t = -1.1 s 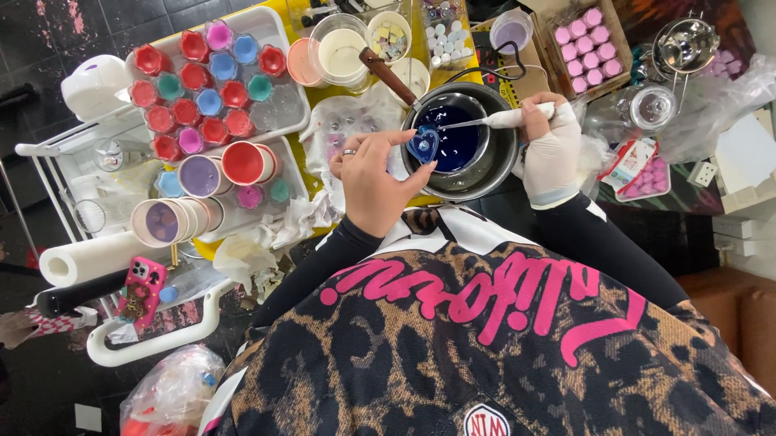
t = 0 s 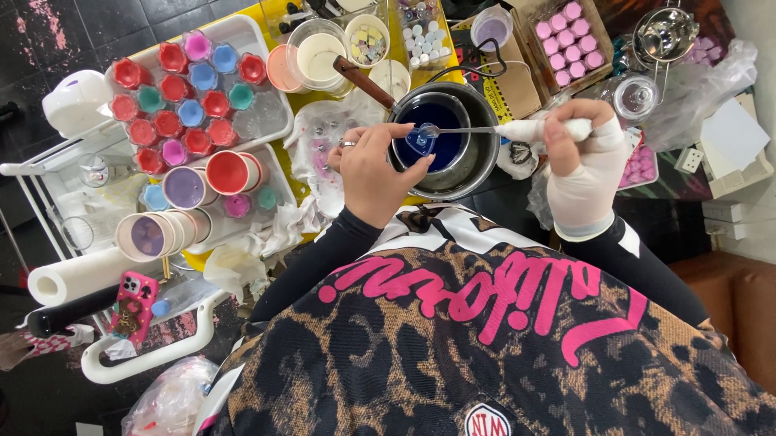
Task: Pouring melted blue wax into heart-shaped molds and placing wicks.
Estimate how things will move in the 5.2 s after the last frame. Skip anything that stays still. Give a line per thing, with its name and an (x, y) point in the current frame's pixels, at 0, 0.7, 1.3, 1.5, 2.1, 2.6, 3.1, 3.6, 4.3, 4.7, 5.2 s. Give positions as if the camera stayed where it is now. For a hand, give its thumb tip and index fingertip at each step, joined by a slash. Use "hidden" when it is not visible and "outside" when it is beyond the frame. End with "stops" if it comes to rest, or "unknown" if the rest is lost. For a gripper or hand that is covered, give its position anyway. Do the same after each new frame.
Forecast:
metal spoon with white handle: (504, 130) (517, 105) (483, 119) (483, 119) (482, 120) (496, 108) (502, 121) (498, 136) (482, 110) (477, 112) (486, 109)
right hand: (553, 127)/(560, 124) (570, 93)/(573, 95) (514, 107)/(513, 103) (513, 108)/(513, 103) (512, 102)/(511, 100) (548, 92)/(547, 89) (557, 107)/(559, 105) (539, 141)/(544, 138) (511, 103)/(512, 97) (504, 103)/(504, 97) (534, 95)/(532, 94)

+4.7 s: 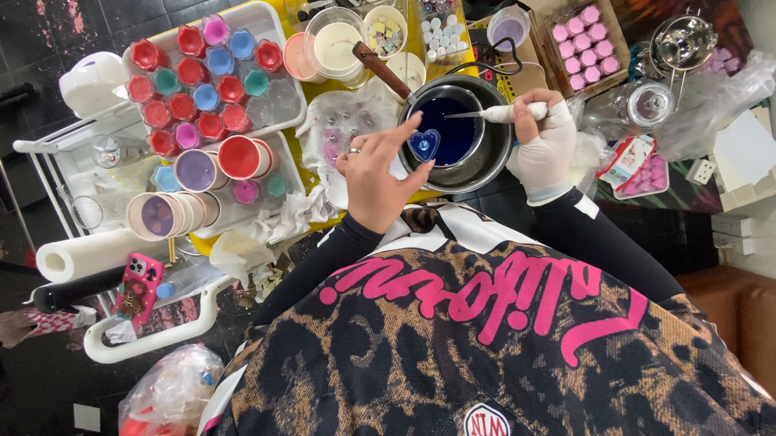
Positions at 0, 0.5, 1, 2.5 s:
metal spoon with white handle: (491, 114) (500, 111) (516, 129) (488, 121)
left hand: (428, 165)/(418, 119) (426, 166)/(412, 135) stops
right hand: (519, 106)/(519, 100) (550, 99)/(548, 98) (577, 118)/(579, 114) (513, 114)/(515, 107)

